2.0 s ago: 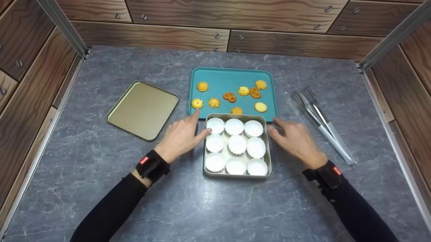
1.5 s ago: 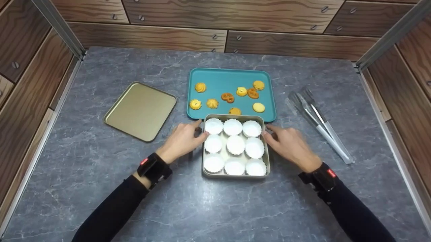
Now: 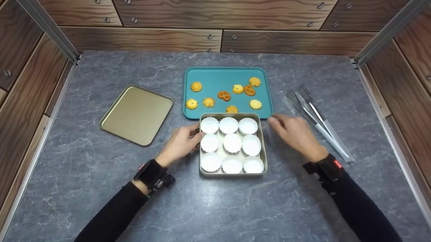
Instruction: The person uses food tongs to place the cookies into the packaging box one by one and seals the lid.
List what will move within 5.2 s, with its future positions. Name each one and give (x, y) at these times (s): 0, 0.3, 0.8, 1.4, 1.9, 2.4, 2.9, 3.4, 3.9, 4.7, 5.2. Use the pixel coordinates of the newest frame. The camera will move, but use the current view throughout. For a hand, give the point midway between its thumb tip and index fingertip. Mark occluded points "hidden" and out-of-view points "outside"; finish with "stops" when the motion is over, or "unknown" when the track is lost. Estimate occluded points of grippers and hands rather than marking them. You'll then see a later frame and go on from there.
metal food tongs: (320, 123) (320, 123) (319, 122) (320, 121) (303, 109) (278, 104) (270, 99) (269, 101) (271, 107) (274, 114) (262, 128)
yellow ring swirl cookie: (238, 89) (238, 89) (238, 89) (238, 89) (238, 89) (238, 89) (238, 89) (238, 89) (238, 90) (233, 92) (217, 113)
right hand: (274, 121) (305, 110) (315, 121) (319, 126) (303, 110) (278, 107) (272, 107) (271, 109) (270, 109) (273, 115) (262, 131)

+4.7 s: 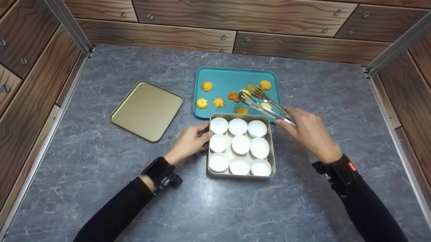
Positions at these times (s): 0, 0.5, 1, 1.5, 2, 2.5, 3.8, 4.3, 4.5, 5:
metal food tongs: (286, 118) (274, 132) (263, 135) (261, 134) (274, 119) (275, 106) (277, 110) (285, 119) (287, 126) (287, 135)
yellow ring swirl cookie: (245, 94) (228, 114) (220, 123) (218, 126) stops
brown pretzel cookie: (234, 97) (234, 97) (234, 97) (234, 97) (234, 97) (234, 97) (237, 94) (241, 100) (241, 108) (240, 123)
right hand: (283, 119) (272, 135) (262, 140) (260, 139) (271, 121) (274, 112) (275, 113) (283, 122) (285, 129) (285, 138)

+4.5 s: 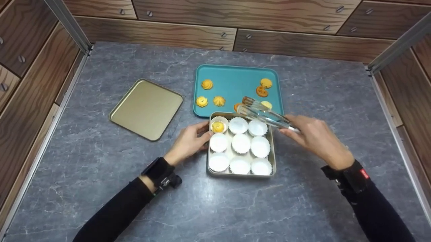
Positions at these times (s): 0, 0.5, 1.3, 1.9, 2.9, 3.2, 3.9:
metal food tongs: (288, 125) (288, 134) (283, 134) (305, 117) (296, 111) stops
brown pretzel cookie: (241, 107) (240, 122) (237, 125) stops
right hand: (286, 128) (286, 137) (281, 138) (299, 118) (296, 117) (294, 115) (293, 114)

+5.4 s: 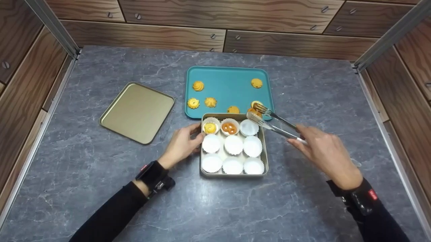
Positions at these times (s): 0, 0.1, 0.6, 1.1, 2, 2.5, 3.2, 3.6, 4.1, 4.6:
metal food tongs: (300, 136) (300, 137) (298, 140) (293, 138) (306, 126) (299, 125) (295, 125) (295, 125) (298, 125) (299, 133)
brown pretzel cookie: (255, 113) (254, 116) (252, 124) (249, 126) (247, 129) stops
right hand: (296, 138) (295, 140) (293, 143) (290, 142) (301, 127) (296, 129) (292, 129) (292, 128) (295, 128) (294, 132)

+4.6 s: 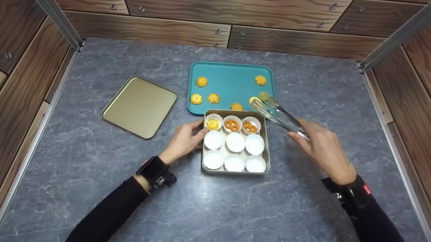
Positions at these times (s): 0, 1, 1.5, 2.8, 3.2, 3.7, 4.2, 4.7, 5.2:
metal food tongs: (302, 132) (272, 147) (262, 147) (289, 129) (294, 118) (294, 107) (290, 103) stops
pale yellow round cookie: (256, 102) (221, 132) (214, 139) (214, 143) stops
right hand: (297, 131) (269, 149) (260, 151) (282, 130) (289, 118) (292, 111) (291, 109) stops

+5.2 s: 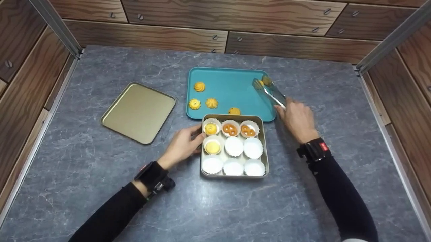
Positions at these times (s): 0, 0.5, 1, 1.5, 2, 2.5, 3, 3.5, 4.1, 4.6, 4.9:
metal food tongs: (286, 105) (287, 109) (289, 115) (293, 124) (296, 135) (293, 147) (291, 154) (286, 159) (284, 159) (294, 136) (288, 118)
golden scalloped round cookie: (261, 83) (259, 85) (257, 90) (256, 95) (254, 103) (245, 120) (239, 134) (235, 144) (233, 146) stops
right hand: (286, 111) (286, 111) (287, 115) (289, 123) (292, 132) (288, 146) (286, 156) (281, 162) (279, 160) (287, 137) (283, 120)

